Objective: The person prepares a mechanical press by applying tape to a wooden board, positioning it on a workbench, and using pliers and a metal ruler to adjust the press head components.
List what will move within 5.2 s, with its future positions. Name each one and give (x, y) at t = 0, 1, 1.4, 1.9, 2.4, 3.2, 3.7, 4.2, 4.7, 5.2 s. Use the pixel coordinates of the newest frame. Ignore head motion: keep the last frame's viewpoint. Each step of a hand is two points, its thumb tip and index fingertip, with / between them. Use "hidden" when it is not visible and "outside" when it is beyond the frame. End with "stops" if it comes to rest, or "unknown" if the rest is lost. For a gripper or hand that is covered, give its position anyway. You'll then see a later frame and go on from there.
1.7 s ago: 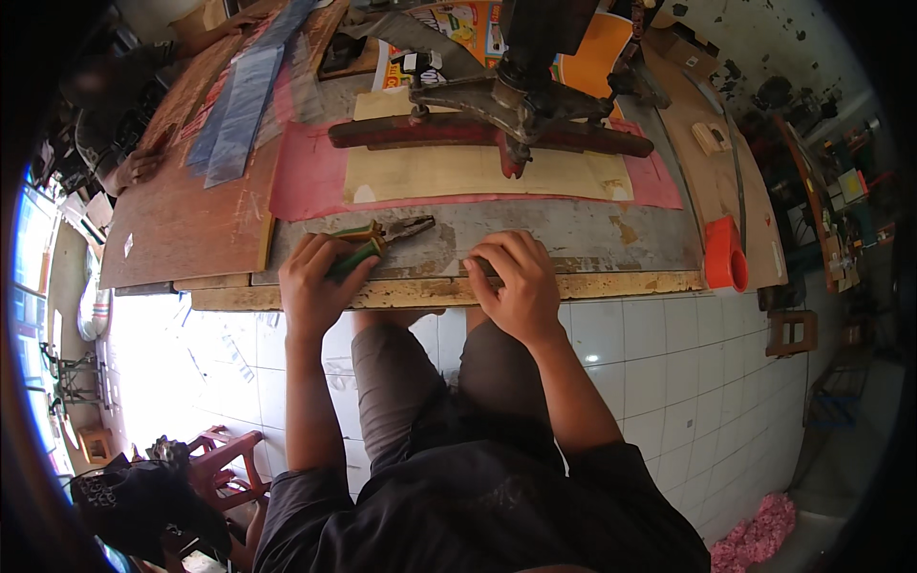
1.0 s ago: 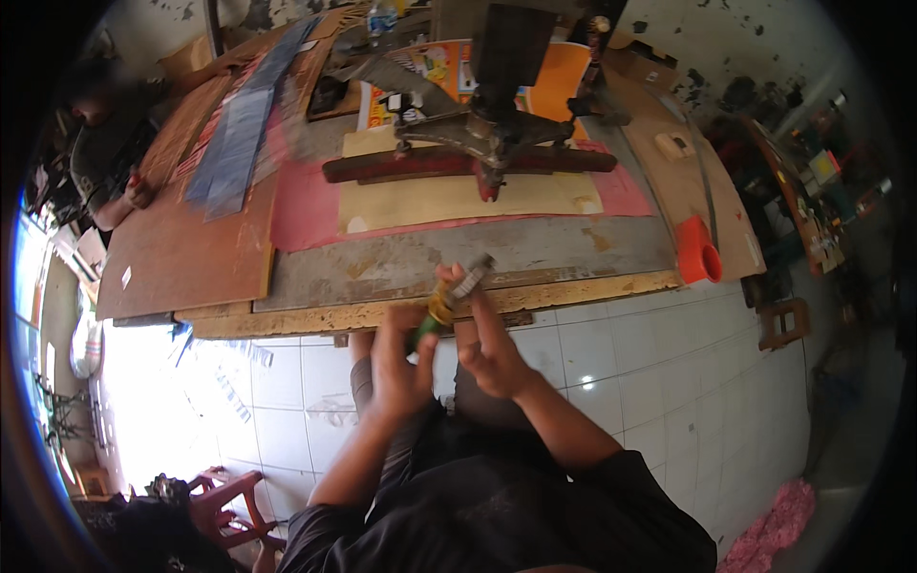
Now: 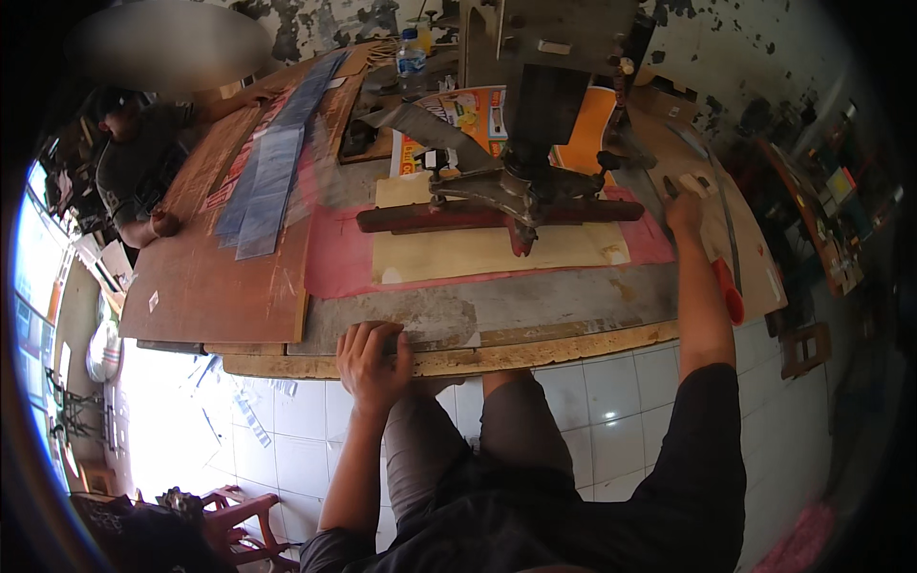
long metal ruler: (724, 205) (724, 205) (724, 205) (724, 205) (724, 205) (777, 230) (630, 380) (535, 397) (515, 389) (515, 390)
left hand: (400, 335)/(396, 330) (399, 334)/(396, 330) (398, 334)/(394, 331) (395, 333)/(393, 331) (394, 336)/(391, 333) (400, 333)/(398, 331) (405, 333)/(399, 328) (472, 309)/(465, 269) (483, 304)/(479, 261) (477, 306)/(472, 266)
right hand: (666, 197)/(682, 192) (614, 353)/(627, 320) (613, 353)/(623, 323) (612, 353)/(623, 322) (720, 266)/(726, 261) (782, 292)/(779, 284) (645, 490)/(631, 490) (557, 454)/(535, 442) (528, 451)/(511, 441) (516, 433)/(503, 428)

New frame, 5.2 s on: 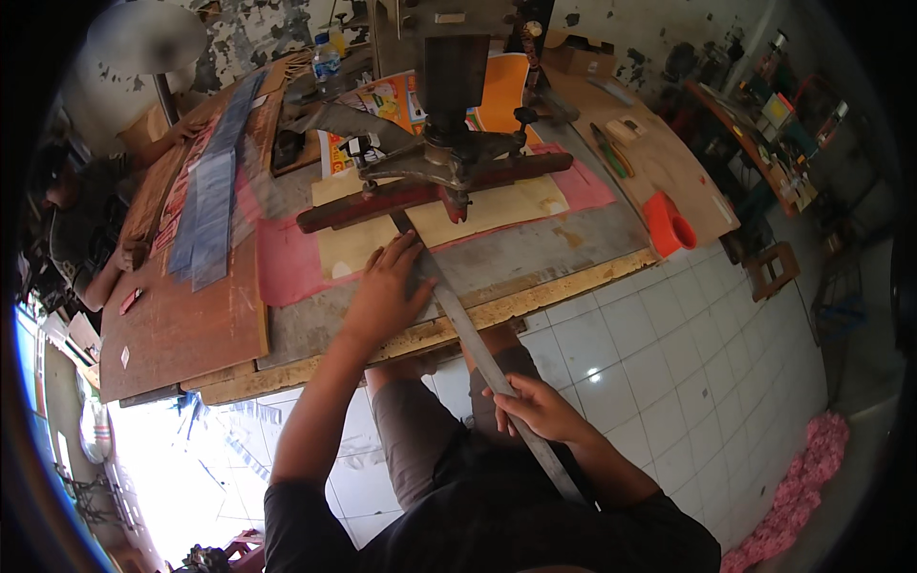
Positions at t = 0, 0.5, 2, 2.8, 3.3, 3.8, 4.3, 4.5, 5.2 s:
small dark adhesive-backed block: hidden hidden (362, 147) (395, 284) (425, 322) (445, 335) (438, 357) stops
left hand: (428, 283)/(416, 245) (376, 463)/(371, 444) outside/(297, 541) (377, 335)/(358, 305) (428, 336)/(409, 317) (441, 350)/(432, 332) (439, 366)/(423, 351) (431, 369)/(426, 349) (426, 359)/(432, 342)
right hand: (496, 398)/(483, 397) (500, 385)/(480, 387) (363, 154)/(361, 143) (403, 290)/(395, 268) (440, 332)/(434, 312) (452, 337)/(448, 327) (456, 364)/(447, 355) (457, 379)/(450, 365) (461, 363)/(457, 356)

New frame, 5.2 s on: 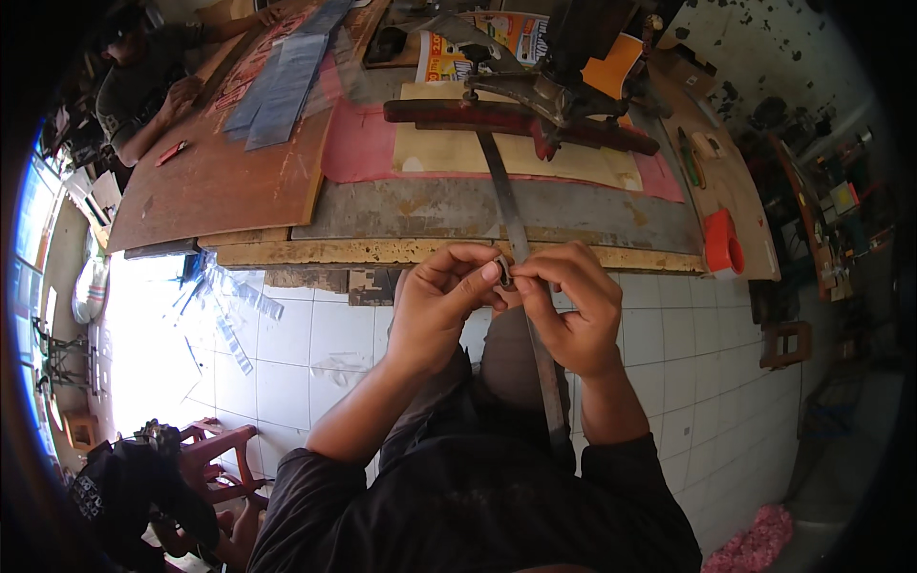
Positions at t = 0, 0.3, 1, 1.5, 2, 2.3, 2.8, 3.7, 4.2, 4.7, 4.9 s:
long metal ruler: (527, 284) (527, 284) (527, 284) (537, 304) (541, 274) (529, 245) (524, 250) (493, 244) (480, 248) stops
small dark adhesive-backed block: (503, 272) (513, 280) (481, 309) (343, 322) (256, 179) (248, 213) hidden hidden hidden hidden hidden
left hand: (483, 268)/(492, 255) (493, 278)/(507, 260) (458, 313)/(465, 295) (316, 330)/(321, 307) (254, 186)/(258, 173) (255, 215)/(256, 201) (348, 116)/(369, 105) (448, 119)/(466, 134) (452, 120)/(456, 130) (442, 123)/(457, 135) (449, 121)/(456, 135)
right hand: (523, 279)/(523, 269) (548, 252)/(547, 249) (622, 362)/(625, 341) (507, 222)/(515, 192) (515, 230)/(513, 188) (518, 242)/(519, 204) (512, 254)/(510, 219) (477, 238)/(482, 193) (463, 221)/(471, 189) (462, 211)/(470, 185) (465, 210)/(472, 185)

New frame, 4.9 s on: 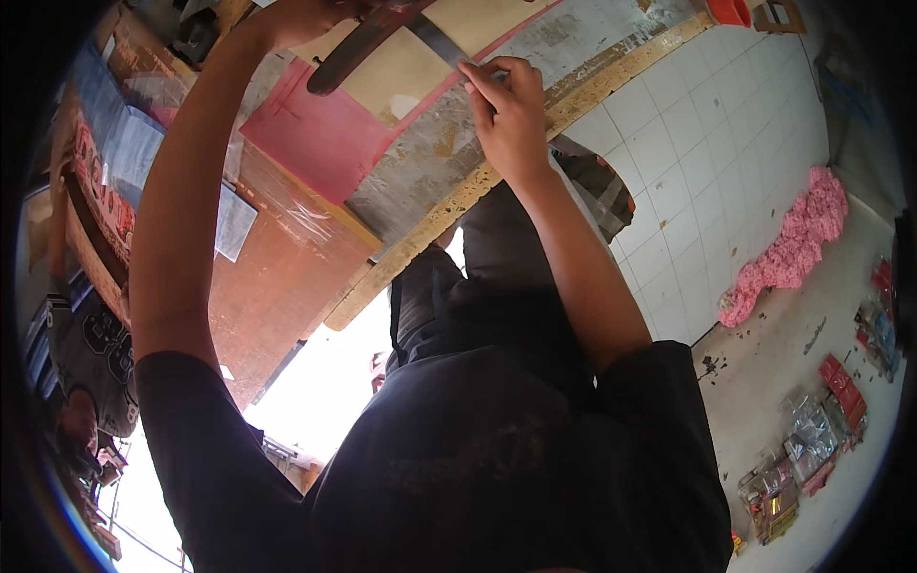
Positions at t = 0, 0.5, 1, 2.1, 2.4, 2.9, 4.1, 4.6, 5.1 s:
left hand: (351, 12)/(366, 13) (324, 18)/(355, 10) (322, 18)/(350, 12) (357, 9)/outside (358, 8)/outside (364, 7)/outside (379, 6)/outside (396, 18)/(413, 8) (399, 18)/(406, 11)
right hand: (473, 93)/(463, 69) (472, 88)/(462, 67) (478, 85)/(470, 63) (475, 78)/(470, 59) (474, 79)/(469, 60) (475, 78)/(469, 58) (498, 90)/(488, 66) (501, 96)/(493, 73) (502, 98)/(496, 78)

